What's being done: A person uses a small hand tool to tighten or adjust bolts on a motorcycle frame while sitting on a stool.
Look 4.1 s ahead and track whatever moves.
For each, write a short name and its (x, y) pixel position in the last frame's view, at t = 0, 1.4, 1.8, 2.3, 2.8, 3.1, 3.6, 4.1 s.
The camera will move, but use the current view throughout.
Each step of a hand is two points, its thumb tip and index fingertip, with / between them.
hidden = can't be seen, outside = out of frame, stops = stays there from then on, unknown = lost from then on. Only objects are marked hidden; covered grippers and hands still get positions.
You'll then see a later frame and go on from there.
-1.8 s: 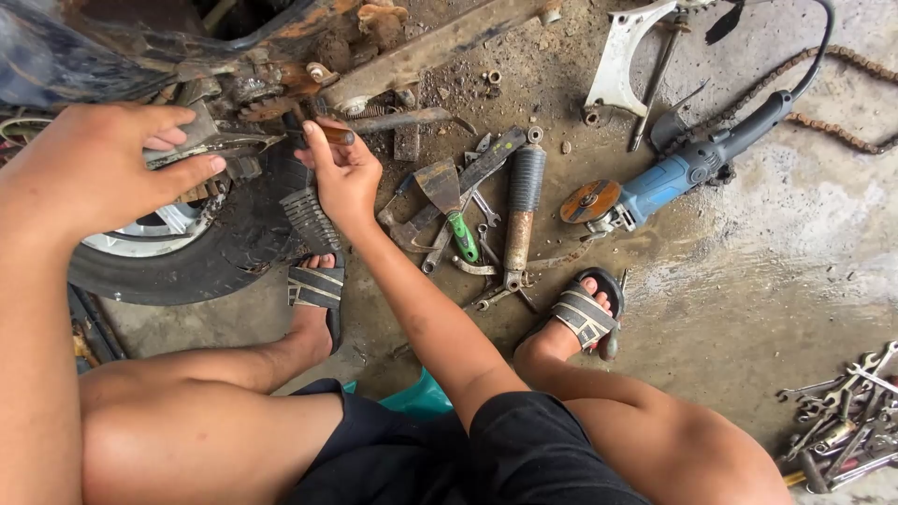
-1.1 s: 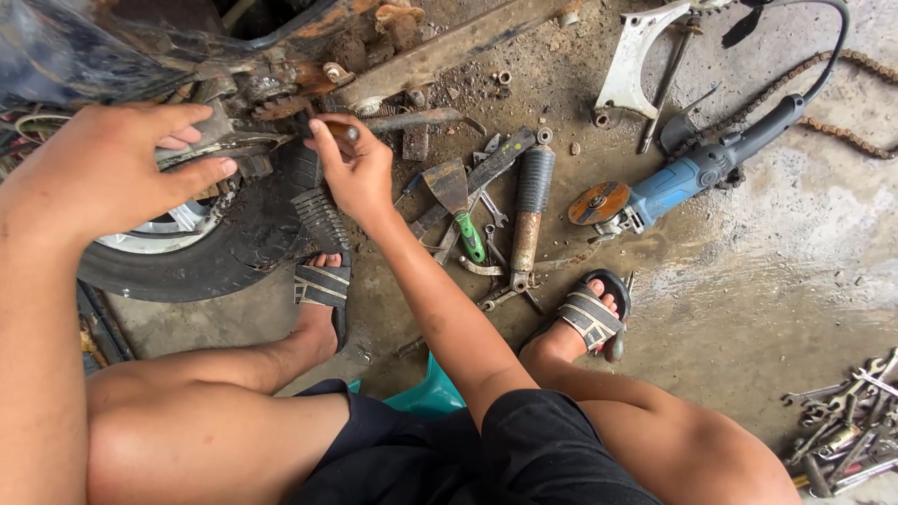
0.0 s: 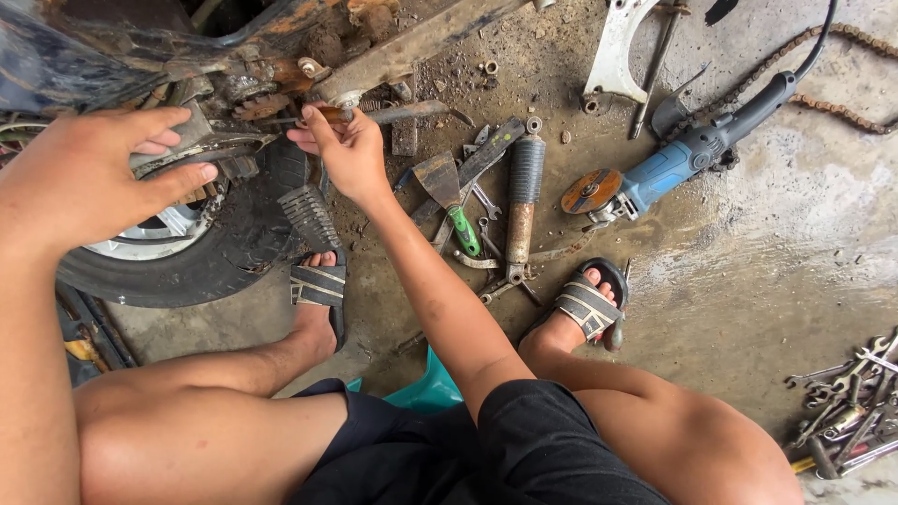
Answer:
screwdriver with amber handle: (306, 119) (309, 128) (305, 127) (281, 140) (277, 141) (295, 146) (271, 138) (292, 137)
right hand: (307, 113)/(305, 112) (313, 121)/(312, 122) (309, 124)/(301, 112) (286, 153)/(270, 132) (284, 150)/(273, 134) (301, 151)/(290, 141) (280, 147)/(268, 133) (305, 146)/(290, 134)

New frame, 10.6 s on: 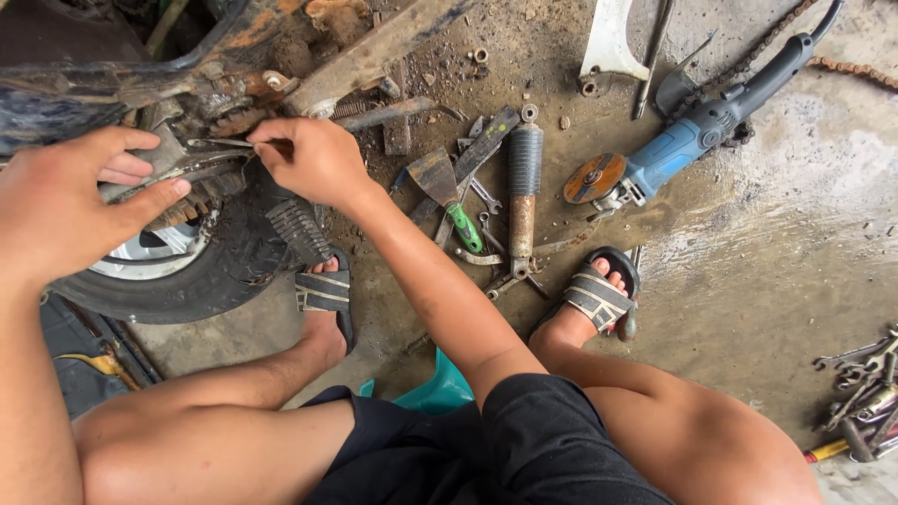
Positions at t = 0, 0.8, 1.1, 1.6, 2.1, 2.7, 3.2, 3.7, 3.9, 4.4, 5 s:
screwdriver with amber handle: (253, 144) (252, 154) (250, 153) (263, 157) (264, 154) (262, 152) (278, 159) (261, 145) (260, 153) (262, 150) (279, 155)
right hand: (260, 147)/(247, 141) (260, 161)/(251, 155) (259, 157)/(249, 155) (268, 162)/(258, 169) (266, 156)/(262, 152) (267, 156)/(257, 156) (281, 164)/(280, 162) (266, 145)/(260, 148) (270, 160)/(256, 155) (267, 154)/(257, 155) (286, 157)/(279, 157)

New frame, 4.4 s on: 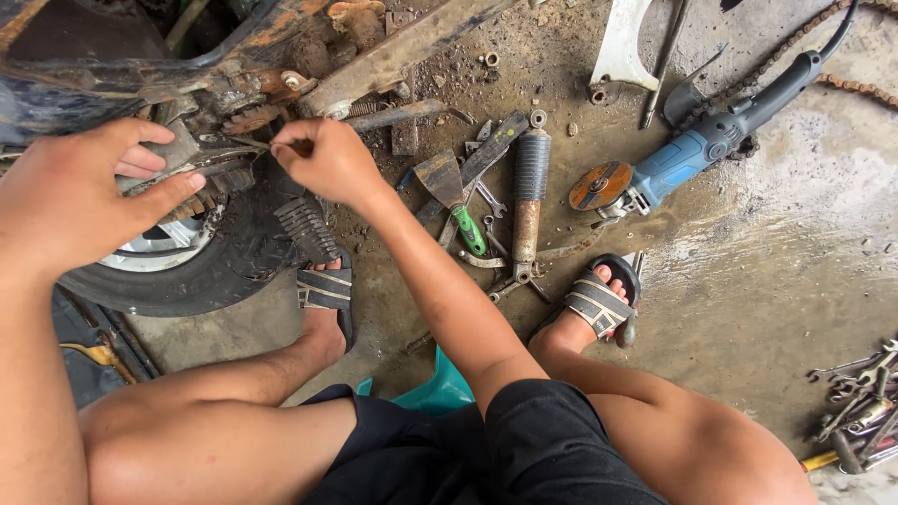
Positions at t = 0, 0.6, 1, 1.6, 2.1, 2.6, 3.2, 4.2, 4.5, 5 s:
right hand: (277, 151)/(266, 152) (296, 155)/(288, 154) (277, 151)/(270, 153) (277, 161)/(272, 165) (272, 152)/(269, 147) (279, 153)/(275, 164) (268, 155)/(262, 162) (277, 157)/(276, 170) (275, 150)/(271, 145) (289, 158)/(281, 166)

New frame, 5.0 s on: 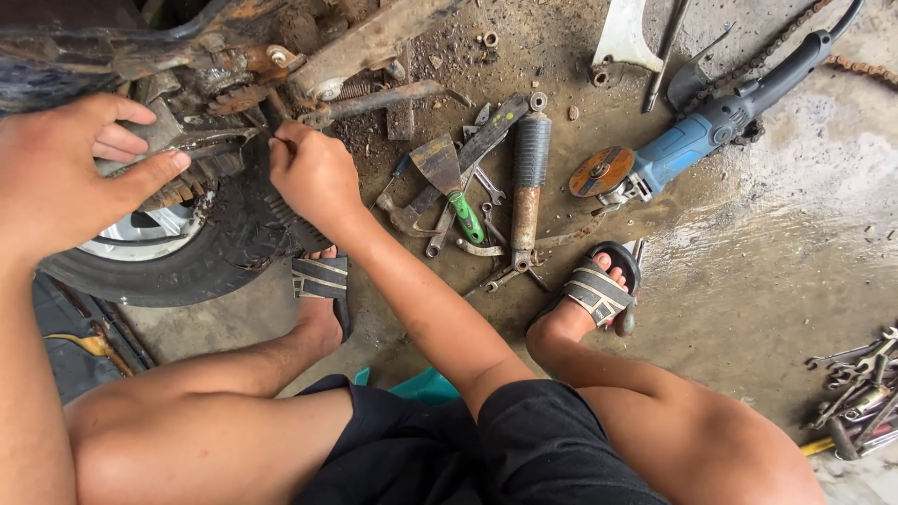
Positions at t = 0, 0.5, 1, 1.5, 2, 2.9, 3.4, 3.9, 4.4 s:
screwdriver with amber handle: (274, 136) (273, 135) (266, 126) (273, 124) (263, 132) (225, 132) (231, 130) (238, 140) (230, 136)
left hand: (184, 158)/(149, 120) (180, 160)/(150, 122) (180, 169)/(151, 123) (173, 178)/(146, 121) (175, 176)/(148, 128) (177, 170)/(146, 124) (178, 174)/(149, 119) (181, 173)/(147, 116) (185, 171)/(149, 113)
right hand: (281, 144)/(273, 151) (279, 142)/(273, 157) (282, 127)/(266, 128) (276, 124)/(266, 129) (267, 139)/(260, 141) (234, 152)/(219, 131) (243, 142)/(224, 126) (245, 151)/(235, 136) (238, 150)/(227, 137)

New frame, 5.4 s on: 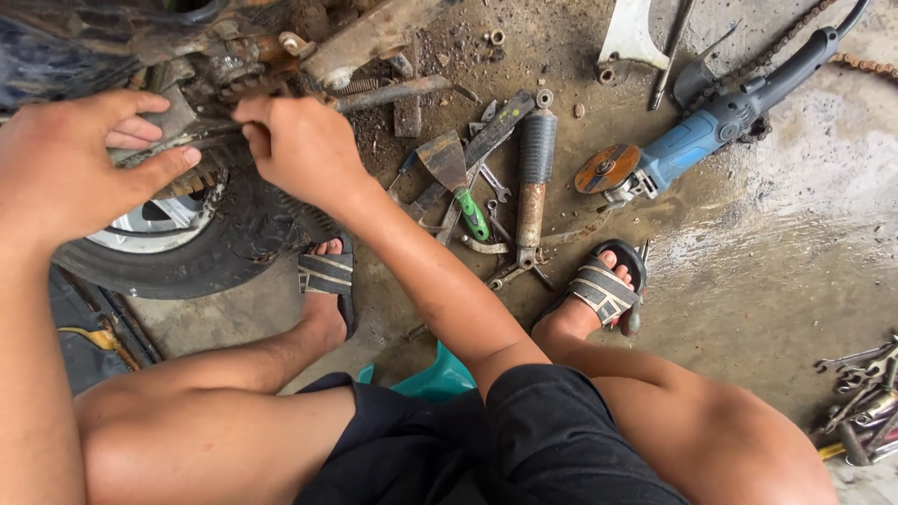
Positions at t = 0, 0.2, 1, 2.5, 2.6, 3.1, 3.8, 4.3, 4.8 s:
screwdriver with amber handle: (246, 119) (238, 110) (235, 101) (241, 120) (240, 119) (236, 118) (235, 119) (235, 114) (238, 110)
right hand: (256, 127)/(236, 117) (243, 123)/(224, 98) (245, 116)/(239, 124) (254, 134)/(252, 138) (257, 135)/(249, 142) (248, 132)/(246, 132) (241, 133)/(238, 126) (249, 121)/(248, 134) (243, 122)/(250, 126)

